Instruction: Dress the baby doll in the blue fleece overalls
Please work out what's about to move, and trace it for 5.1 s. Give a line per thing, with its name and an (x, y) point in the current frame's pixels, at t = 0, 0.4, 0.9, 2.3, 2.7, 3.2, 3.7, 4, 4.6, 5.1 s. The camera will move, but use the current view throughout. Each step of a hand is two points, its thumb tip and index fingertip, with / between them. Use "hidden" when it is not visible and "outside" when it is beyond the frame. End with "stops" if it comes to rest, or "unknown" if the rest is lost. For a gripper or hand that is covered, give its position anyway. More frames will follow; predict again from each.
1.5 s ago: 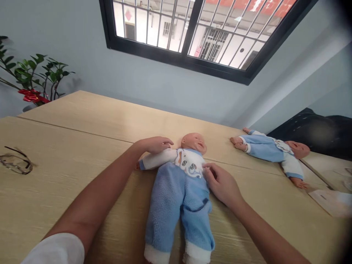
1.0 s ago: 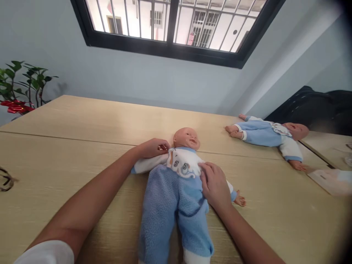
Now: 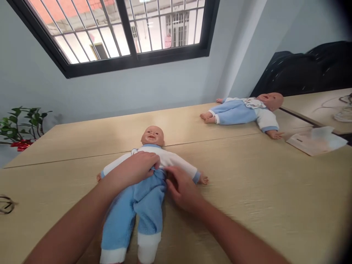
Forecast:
left hand: (149, 170)/(154, 171) (151, 164)/(152, 161) (149, 168)/(149, 164) (153, 155)/(149, 163) (151, 164)/(154, 155) (149, 159)/(152, 157) (151, 159)/(154, 158) (151, 155)/(152, 154) (159, 171)/(154, 165) (159, 167)/(149, 173)
right hand: (169, 178)/(164, 169) (164, 170)/(162, 171) (166, 170)/(163, 171) (166, 168)/(165, 169) (168, 170)/(167, 170) (200, 175)/(198, 171) (165, 155)/(163, 146) (162, 164)/(154, 159) (160, 160)/(159, 162) (165, 165)/(167, 170)

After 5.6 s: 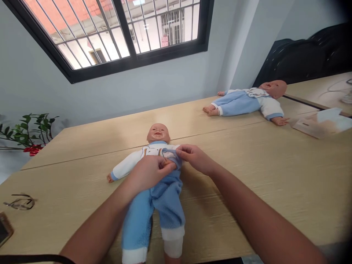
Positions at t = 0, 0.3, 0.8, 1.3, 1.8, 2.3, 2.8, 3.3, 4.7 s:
baby doll in white top: (157, 172) (156, 172) (154, 170) (152, 171) (149, 181) (145, 176) (152, 175) (156, 178) (159, 173)
blue fleece overalls with elephant bib: (154, 196) (153, 196) (150, 194) (147, 201) (143, 222) (139, 203) (143, 204) (151, 206) (153, 195)
left hand: (174, 163)/(161, 173) (171, 162)/(158, 170) (156, 156)/(144, 170) (147, 168)/(134, 184) (150, 199)/(132, 208) (107, 153)/(111, 158) (136, 158)/(140, 170) (180, 172)/(180, 174) (168, 158)/(167, 155)
right hand: (175, 151)/(178, 158) (178, 152)/(183, 159) (175, 157)/(178, 160) (177, 156)/(176, 160) (170, 147)/(173, 156) (164, 163)/(165, 163) (169, 154)/(172, 162) (173, 160)/(171, 149) (173, 156)/(168, 155)

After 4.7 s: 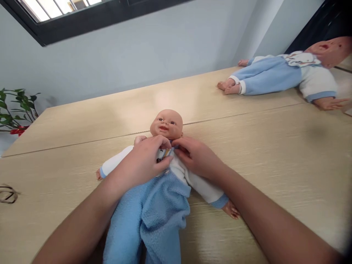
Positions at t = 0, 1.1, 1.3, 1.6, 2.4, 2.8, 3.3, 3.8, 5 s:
baby doll in white top: (157, 176) (157, 177) (157, 177) (156, 177) (156, 176) (156, 176) (158, 170) (159, 168) (155, 167)
blue fleece overalls with elephant bib: (149, 208) (147, 212) (147, 212) (147, 211) (148, 210) (148, 211) (152, 203) (152, 201) (150, 198)
left hand: (171, 156)/(169, 151) (168, 150)/(169, 149) (168, 151)/(168, 150) (170, 149)/(170, 148) (168, 151)/(172, 148) (168, 150)/(172, 148) (172, 149)/(173, 141) (173, 153)/(175, 145) (149, 138)/(153, 137)
right hand: (177, 151)/(171, 149) (183, 145)/(185, 146) (182, 148)/(182, 148) (186, 144)/(185, 144) (184, 149)/(183, 149) (184, 149)/(182, 149) (188, 136)/(187, 141) (187, 141)/(186, 141) (182, 142)/(183, 144)

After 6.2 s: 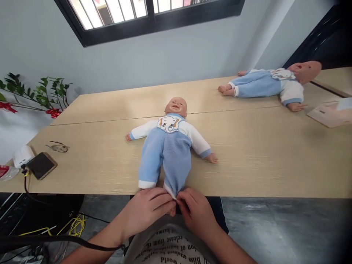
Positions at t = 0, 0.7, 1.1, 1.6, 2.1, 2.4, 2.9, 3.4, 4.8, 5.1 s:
baby doll in white top: (169, 139) (172, 134) (173, 130) (173, 130) (173, 130) (178, 130) (180, 135) (180, 133) (175, 130) (179, 134)
blue fleece overalls with elephant bib: (166, 151) (170, 144) (170, 139) (170, 139) (170, 139) (175, 140) (175, 136) (174, 135) (165, 131) (173, 135)
left hand: (169, 208)/(176, 202) (178, 196)/(183, 193) (155, 180)/(158, 176) (155, 175)/(155, 178) (150, 124)/(154, 121) (164, 111)/(169, 112) (163, 112)/(163, 113) (163, 109)/(164, 108) (162, 112)/(163, 114) (163, 113)/(167, 116)
right hand: (182, 199)/(178, 201) (192, 131)/(192, 129) (190, 169)/(190, 164) (190, 179)/(189, 181) (179, 120)/(179, 123) (182, 108)/(183, 109) (183, 110)/(182, 112) (184, 112)/(183, 113) (164, 119)/(163, 117) (180, 109)/(181, 115)

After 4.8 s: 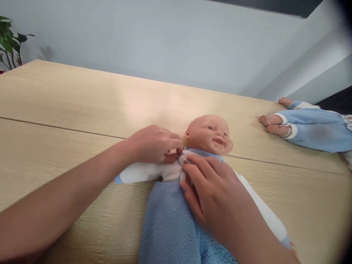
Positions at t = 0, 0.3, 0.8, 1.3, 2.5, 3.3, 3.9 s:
baby doll in white top: (193, 194) (197, 199) (190, 208) (189, 194) (186, 187) (198, 223) (192, 215)
blue fleece overalls with elephant bib: (181, 223) (196, 233) (192, 246) (192, 237) (190, 232) outside outside
left hand: (176, 152)/(176, 153) (177, 153)/(182, 156) (170, 162)/(177, 168) (172, 152)/(171, 154) (169, 155)/(168, 157) outside outside
right hand: (181, 181)/(178, 170) (227, 173)/(219, 179) (223, 184)/(213, 183) (215, 161)/(210, 167) (214, 165)/(214, 167) outside outside/(229, 248)

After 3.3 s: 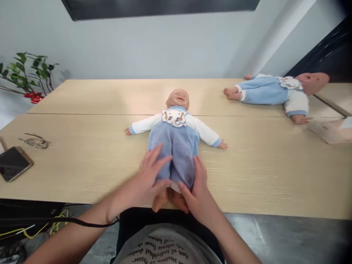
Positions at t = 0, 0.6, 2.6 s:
baby doll in white top: (174, 135) (173, 139) (80, 84)
blue fleece overalls with elephant bib: (173, 149) (172, 153) (86, 86)
left hand: (169, 175)/(172, 155) (164, 171)/(162, 148) (108, 80)/(107, 82)
right hand: (182, 178)/(194, 154) (174, 165)/(190, 144) (180, 118)/(184, 113)

